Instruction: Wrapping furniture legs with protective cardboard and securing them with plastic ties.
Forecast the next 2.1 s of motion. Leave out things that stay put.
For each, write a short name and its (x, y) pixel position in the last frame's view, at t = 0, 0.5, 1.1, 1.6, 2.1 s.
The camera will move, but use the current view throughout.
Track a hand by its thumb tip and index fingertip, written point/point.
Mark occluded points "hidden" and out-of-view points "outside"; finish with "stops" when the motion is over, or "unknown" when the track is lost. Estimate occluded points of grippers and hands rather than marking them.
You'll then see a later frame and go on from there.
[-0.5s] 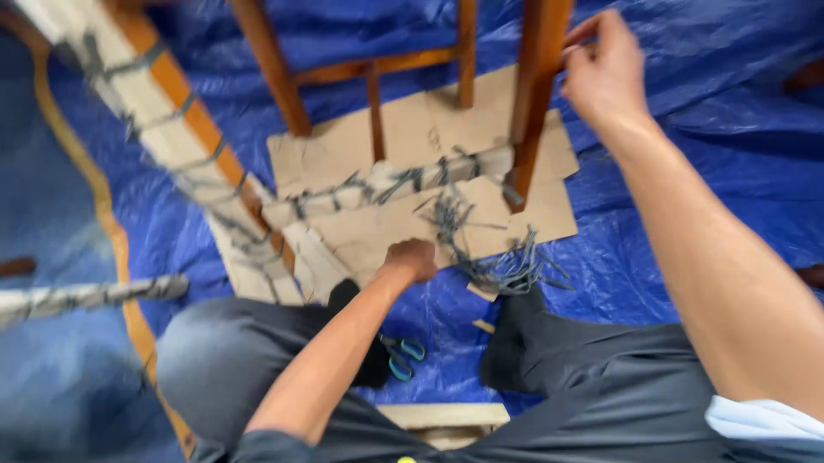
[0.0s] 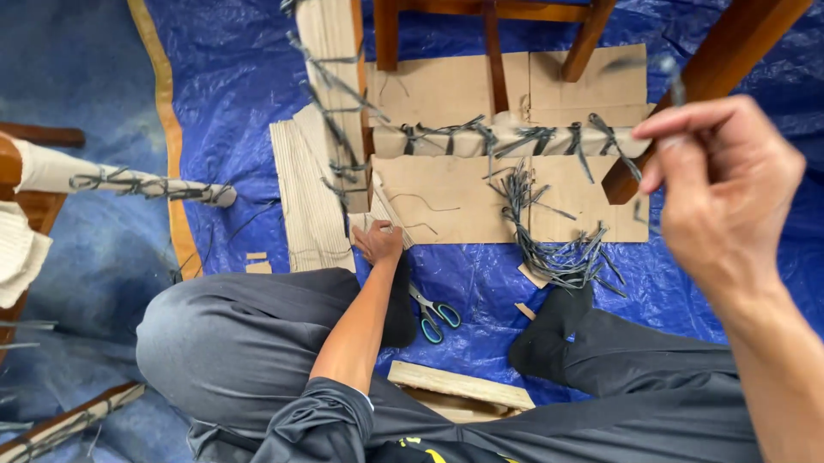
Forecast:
corrugated cardboard strip: (317, 144) (329, 113) (481, 236) (561, 231) outside
gray plastic tie: (675, 87) (583, 220) hidden hidden outside
left hand: (397, 228)/(385, 222) (366, 208)/(360, 210) (470, 255)/(479, 249) (509, 219)/(519, 223) (575, 268)/(585, 206)
right hand: (673, 123)/(660, 134) (589, 158)/(570, 157) (572, 230)/(544, 195) (610, 253)/(593, 238) outside

